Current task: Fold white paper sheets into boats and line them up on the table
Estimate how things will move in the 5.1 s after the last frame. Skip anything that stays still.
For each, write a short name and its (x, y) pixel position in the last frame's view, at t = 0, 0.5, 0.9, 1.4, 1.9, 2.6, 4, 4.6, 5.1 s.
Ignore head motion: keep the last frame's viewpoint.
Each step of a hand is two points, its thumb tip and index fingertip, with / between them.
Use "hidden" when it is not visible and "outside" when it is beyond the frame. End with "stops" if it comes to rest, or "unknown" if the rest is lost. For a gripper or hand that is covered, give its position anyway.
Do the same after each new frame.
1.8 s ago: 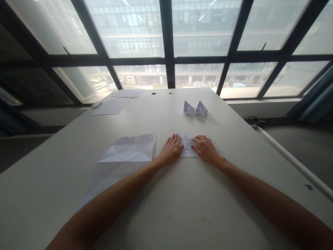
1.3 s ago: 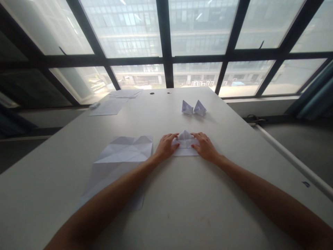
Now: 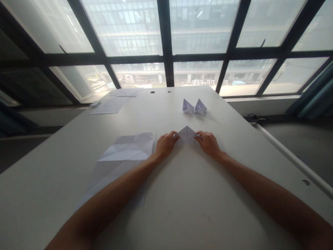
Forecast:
white paper sheet folded into a boat: (187, 135) (187, 136) (187, 135) (187, 137) (186, 137) (188, 136) (199, 128) stops
left hand: (179, 137)/(178, 136) (179, 138)/(183, 132) (190, 150)/(191, 139) (187, 147)/(180, 135) (182, 142)/(175, 134) (179, 141)/(180, 132) (183, 138)/(180, 138) (181, 137)/(182, 137) (182, 135)/(181, 132)
right hand: (196, 137)/(195, 136) (197, 137)/(197, 133) (192, 139)/(188, 133) (191, 144)/(193, 134) (193, 141)/(195, 133) (197, 138)/(198, 134) (196, 133)/(199, 131) stops

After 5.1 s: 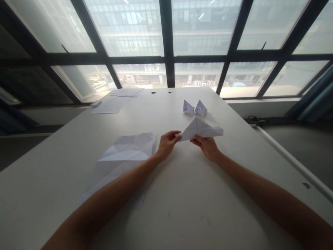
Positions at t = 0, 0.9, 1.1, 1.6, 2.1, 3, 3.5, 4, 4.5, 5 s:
white paper sheet folded into a boat: (198, 130) (194, 131) (194, 130) (195, 132) (194, 129) (195, 131) (193, 131) (193, 131) (193, 143) (195, 142)
left hand: (182, 136)/(181, 133) (184, 135)/(183, 140) (183, 135)/(181, 140) (183, 136)/(181, 141) (181, 135)/(181, 138) (181, 135)/(181, 138) (178, 135)/(179, 133) (176, 133)/(177, 133) (179, 143)/(181, 143) (193, 155)/(192, 141)
right hand: (195, 136)/(197, 133) (196, 135)/(197, 134) (219, 127)/(210, 131) (213, 135)/(217, 134) (211, 139)/(209, 136) (211, 135)/(211, 139) (210, 137)/(212, 144) (211, 137)/(209, 131) (211, 144)/(208, 142) (210, 146)/(201, 141)

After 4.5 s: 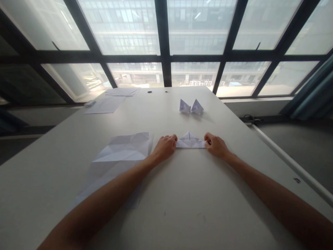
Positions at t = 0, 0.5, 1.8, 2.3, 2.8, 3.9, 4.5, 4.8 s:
white paper sheet folded into a boat: (190, 142) (192, 141) (184, 135) (183, 139) (185, 138) (192, 143) (192, 145) (184, 150)
left hand: (175, 142)/(178, 143) (189, 154)/(188, 140) (176, 135)/(179, 128) (176, 135)/(178, 130) (180, 137)/(180, 130) (182, 153)/(188, 140) (185, 155)/(190, 137) (188, 155)/(189, 137)
right hand: (207, 143)/(205, 141) (206, 145)/(197, 140) (188, 136)/(186, 138) (191, 136)/(187, 130) (195, 139)/(190, 129) (178, 139)/(177, 133) (175, 142)/(180, 131) (182, 147)/(183, 135)

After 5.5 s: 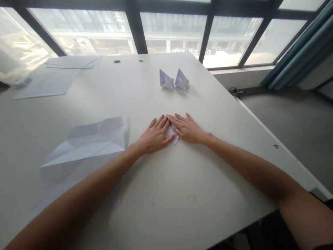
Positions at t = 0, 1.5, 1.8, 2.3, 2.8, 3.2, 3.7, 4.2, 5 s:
left hand: (175, 135)/(173, 118) (176, 136)/(172, 118) (176, 137)/(172, 118) (178, 144)/(172, 118) (177, 141)/(170, 118) (175, 137)/(169, 117) (157, 123)/(164, 119) (163, 132)/(170, 130) (167, 128)/(169, 127)
right hand: (174, 128)/(167, 116) (173, 132)/(169, 115) (174, 133)/(168, 120) (180, 120)/(176, 110) (173, 132)/(171, 119) (179, 126)/(172, 113) (177, 132)/(169, 119) (188, 122)/(178, 123) (179, 122)/(175, 120)

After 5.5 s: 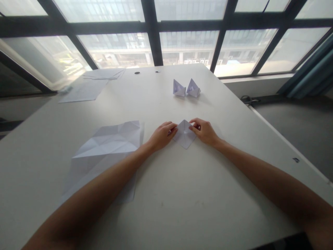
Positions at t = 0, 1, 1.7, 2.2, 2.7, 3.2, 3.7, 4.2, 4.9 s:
white paper sheet folded into a boat: (185, 133) (182, 129) (183, 127) (183, 128) (181, 131) (181, 128) stops
left hand: (177, 129)/(179, 130) (176, 128)/(176, 119) (176, 129)/(177, 129) (177, 129)/(181, 126) (185, 139)/(183, 123) (185, 138)/(178, 122) stops
right hand: (190, 127)/(189, 125) (189, 128)/(188, 126) (189, 127)/(188, 129) (190, 128)/(188, 124) (178, 140)/(177, 124) (182, 136)/(184, 124) (179, 141)/(177, 126) (182, 135)/(185, 124) (185, 134)/(185, 124)

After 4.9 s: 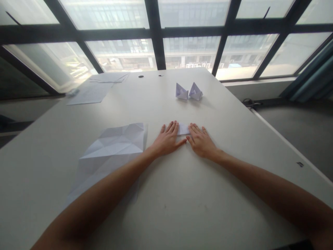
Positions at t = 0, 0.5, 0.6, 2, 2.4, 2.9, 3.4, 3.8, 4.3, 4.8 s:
white paper sheet folded into a boat: (183, 130) (183, 130) (183, 130) (183, 130) (182, 129) (184, 134) (186, 138) (184, 128) (181, 118) (178, 130)
left hand: (187, 139)/(179, 123) (186, 139)/(179, 123) (184, 136)/(179, 124) (177, 128)/(182, 124) (184, 133)/(181, 122) (187, 135)/(184, 134) (186, 130)/(181, 139) (174, 120)/(177, 121) (167, 115)/(173, 114) (179, 132)/(174, 115)
right hand: (188, 137)/(188, 127) (188, 138)/(188, 127) (188, 137)/(187, 127) (190, 130)/(184, 127) (189, 132)/(185, 129) (185, 135)/(185, 128) (187, 130)/(192, 136) (195, 122)/(196, 129) (198, 122)/(198, 124) (195, 123)/(192, 127)

